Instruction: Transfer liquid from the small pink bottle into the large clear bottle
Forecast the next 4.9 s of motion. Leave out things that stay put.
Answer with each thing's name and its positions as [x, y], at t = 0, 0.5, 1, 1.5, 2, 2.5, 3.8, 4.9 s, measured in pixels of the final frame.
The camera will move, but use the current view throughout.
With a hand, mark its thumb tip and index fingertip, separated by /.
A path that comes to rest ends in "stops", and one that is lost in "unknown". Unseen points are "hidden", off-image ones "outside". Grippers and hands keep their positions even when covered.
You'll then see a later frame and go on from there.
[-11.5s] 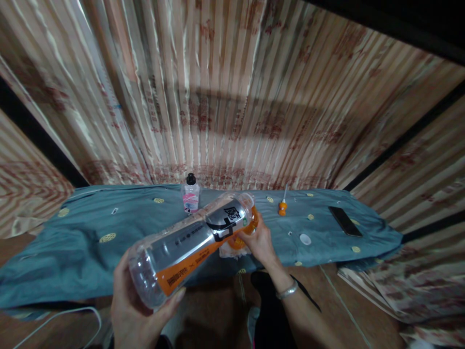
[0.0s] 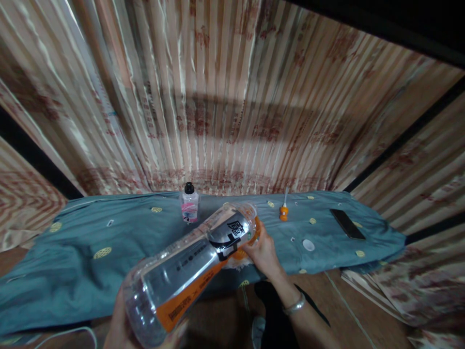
large clear bottle with orange label: hidden hidden [191, 269] [198, 261] [204, 258] [207, 257] [211, 237] [184, 236]
translucent orange bottle: [250, 239] [250, 240] [250, 240] [248, 240] [247, 236] [247, 229] stops

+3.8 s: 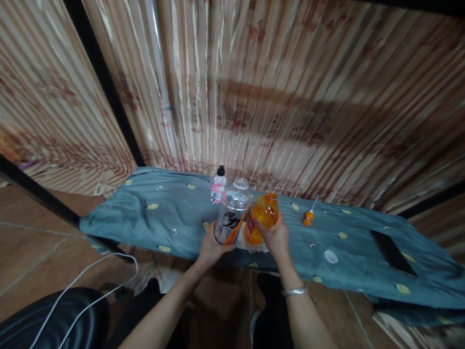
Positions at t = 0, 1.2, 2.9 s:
large clear bottle with orange label: [232, 214] [210, 208] [213, 207]
white paper tissue: [248, 243] [248, 243] [260, 239]
left hand: [227, 229]/[223, 222] [205, 224]/[199, 216] [257, 218]/[253, 210]
right hand: [255, 218]/[269, 209] [255, 219]/[268, 210] [262, 217]/[263, 222]

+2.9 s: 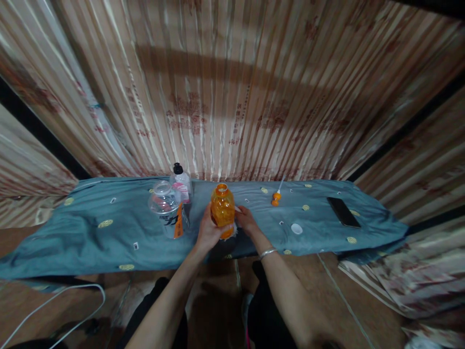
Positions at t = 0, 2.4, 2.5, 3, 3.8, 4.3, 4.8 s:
white paper tissue: [232, 231] [231, 201] [231, 199] [211, 204] [232, 190] [235, 233] [242, 220]
left hand: [225, 212]/[221, 204] [225, 213]/[222, 204] [225, 214]/[222, 204] [230, 223]/[211, 201] [225, 215]/[220, 204] [224, 216]/[216, 204] [228, 224]/[213, 207]
right hand: [232, 208]/[233, 213] [226, 203]/[222, 198] [230, 199]/[221, 197] [219, 193]/[217, 199] [213, 206]/[224, 191] [229, 227]/[229, 220] [253, 206]/[253, 207]

